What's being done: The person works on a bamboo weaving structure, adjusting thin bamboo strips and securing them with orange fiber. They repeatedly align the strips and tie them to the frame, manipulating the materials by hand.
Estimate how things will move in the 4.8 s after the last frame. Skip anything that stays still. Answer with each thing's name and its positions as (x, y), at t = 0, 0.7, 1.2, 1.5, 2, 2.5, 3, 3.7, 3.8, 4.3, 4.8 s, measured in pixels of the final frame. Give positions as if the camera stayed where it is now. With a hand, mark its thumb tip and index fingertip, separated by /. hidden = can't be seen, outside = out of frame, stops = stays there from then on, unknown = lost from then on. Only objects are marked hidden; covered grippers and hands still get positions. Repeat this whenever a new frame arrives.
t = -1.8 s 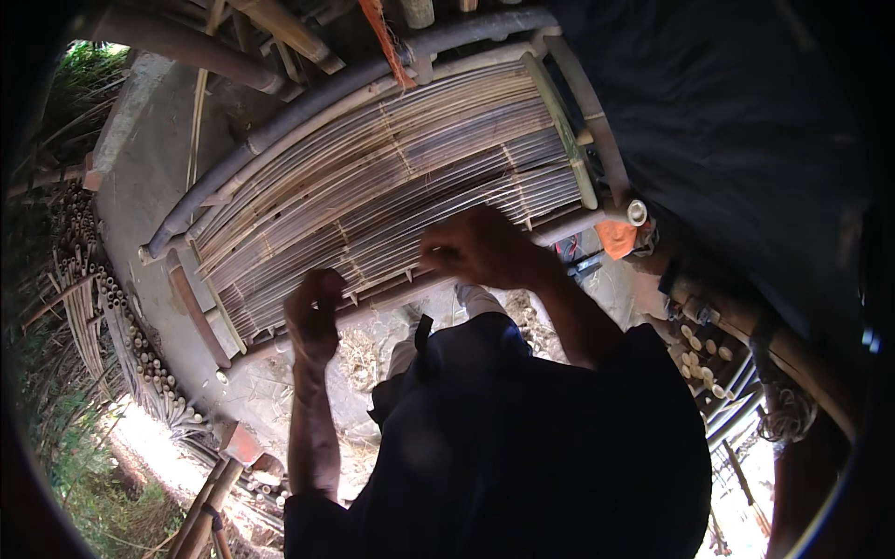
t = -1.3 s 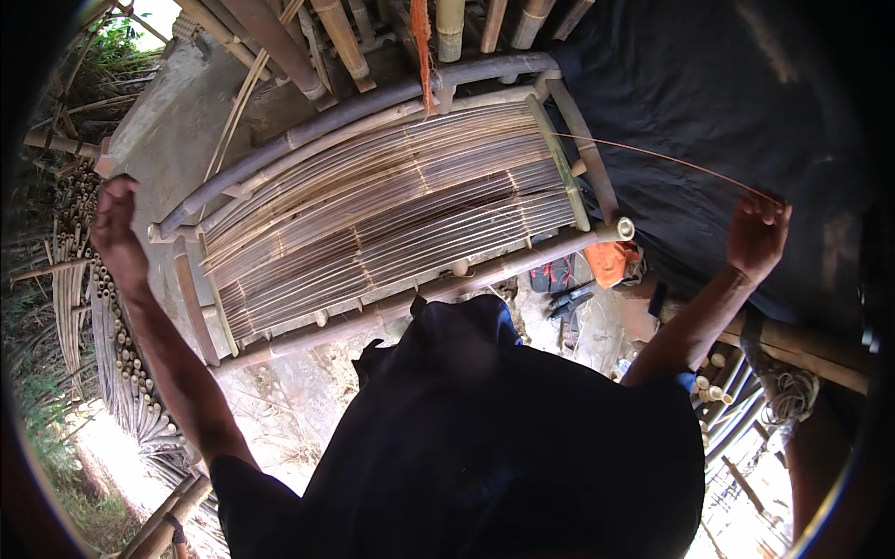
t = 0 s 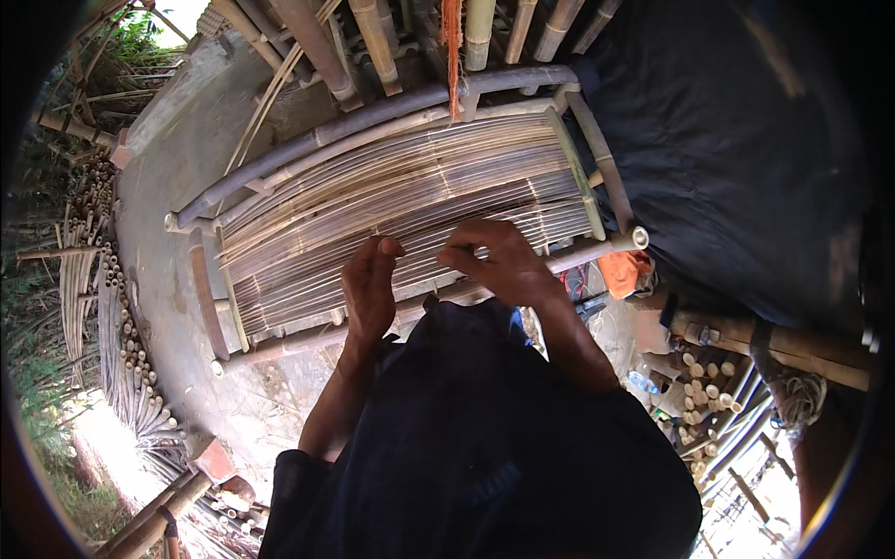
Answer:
thin orange fiber strand: (422, 253) (440, 234) (433, 209) (446, 193) (452, 196) (451, 200) (447, 205) (431, 282) (430, 290) (424, 319) (444, 295)
left hand: (392, 240)/(402, 257) (445, 247)/(445, 244) (429, 205)/(428, 196) (431, 199)/(437, 193) (438, 198)/(445, 192) (439, 196)/(445, 190) (437, 202)/(443, 197) (267, 231)/(277, 227) (385, 279)/(397, 283) (404, 294)/(406, 293) (432, 299)/(429, 293)
right hand: (441, 256)/(448, 254) (446, 219)/(438, 223) (448, 229)/(447, 219) (467, 199)/(466, 186) (460, 207)/(458, 201) (459, 206)/(457, 206) (453, 213)/(452, 212) (571, 393)/(589, 359) (523, 365)/(541, 326) (432, 326)/(436, 320) (461, 287)/(465, 292)

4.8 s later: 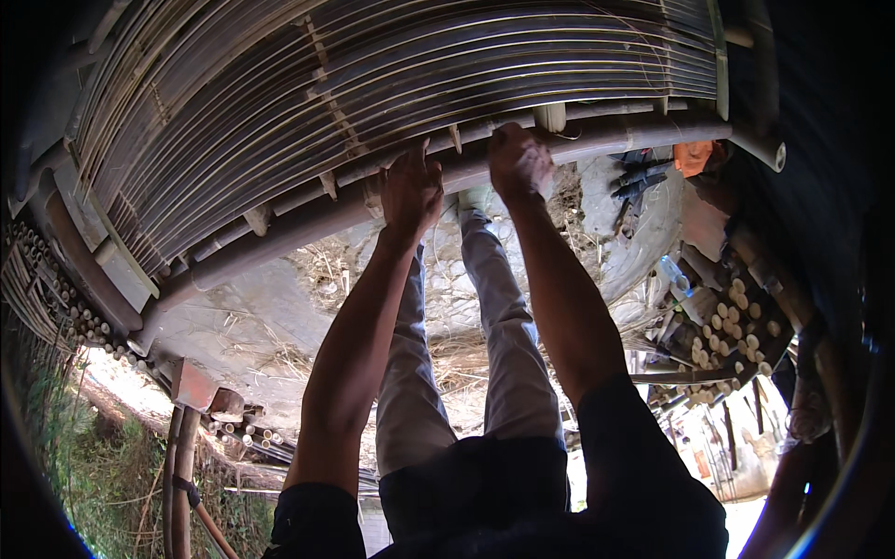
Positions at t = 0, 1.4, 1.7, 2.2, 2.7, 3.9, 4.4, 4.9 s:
thin orange fiber strand: (461, 151) (449, 169) (462, 181) (463, 181) (454, 167) (465, 186) (455, 173) (448, 180)
left hand: (437, 162)/(428, 146) (439, 161)/(435, 169) (450, 172)/(446, 176) (464, 187)/(466, 180) (450, 179)/(446, 181) (461, 200)/(462, 193) (444, 183)/(444, 183) (441, 189)/(440, 186)
right hand: (497, 136)/(501, 144) (477, 173)/(481, 169) (483, 195)/(488, 193) (476, 178)/(475, 172) (460, 183)/(464, 147) (471, 205)/(474, 196) (473, 185)/(472, 161) (456, 188)/(456, 174)

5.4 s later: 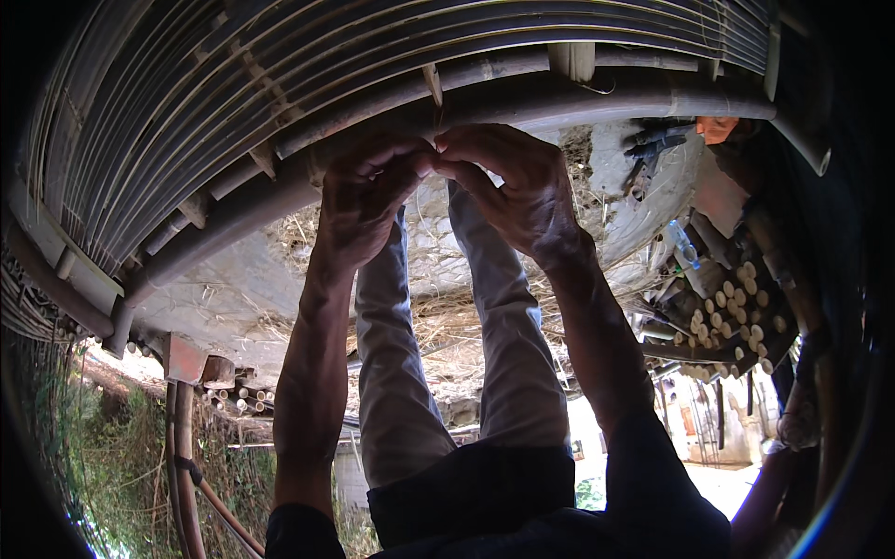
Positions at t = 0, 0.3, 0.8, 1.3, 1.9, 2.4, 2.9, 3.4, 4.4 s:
thin orange fiber strand: (436, 148) (454, 158) (482, 123) hidden hidden hidden hidden hidden hidden
left hand: (430, 161)/(432, 152) (458, 223)/(454, 215) (439, 161)/(454, 107) (449, 162)/(457, 103) (385, 192)/(378, 144) (246, 309)/(235, 288) unknown
right hand: (446, 167)/(453, 148) (457, 175)/(456, 188) (533, 148)/(539, 146) (428, 252)/(436, 258) (640, 395)/(645, 396) (637, 324)/(657, 292) (634, 109)/(599, 71) (754, 307)/(751, 308) unknown

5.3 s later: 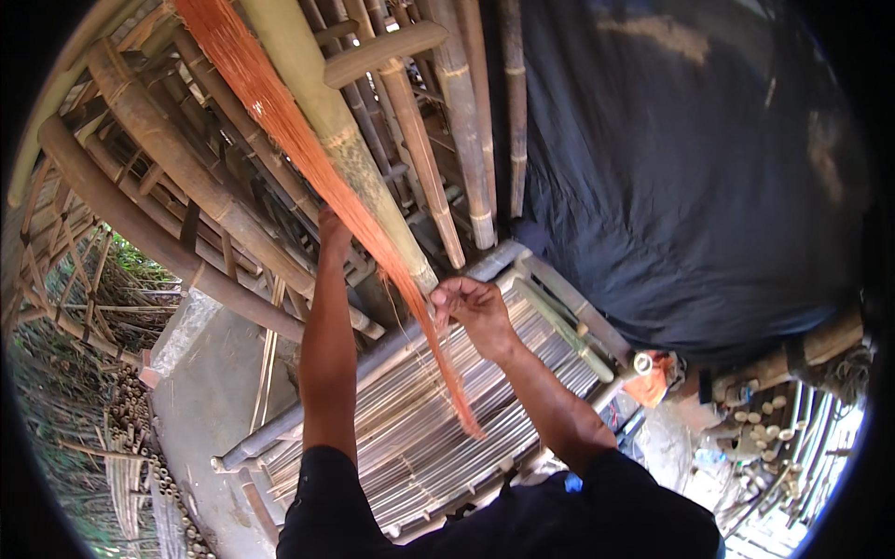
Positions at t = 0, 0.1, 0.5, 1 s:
bundle of orange fibers: (329, 182) (341, 179) (324, 242) (303, 242)
left hand: (351, 198)/(352, 196) (354, 227)/(367, 225) (403, 329)/(404, 324) (396, 347)/(397, 338)
right hand: (439, 297)/(434, 296) (443, 296)/(438, 297) (428, 319)/(424, 316) (372, 313)/(369, 309)

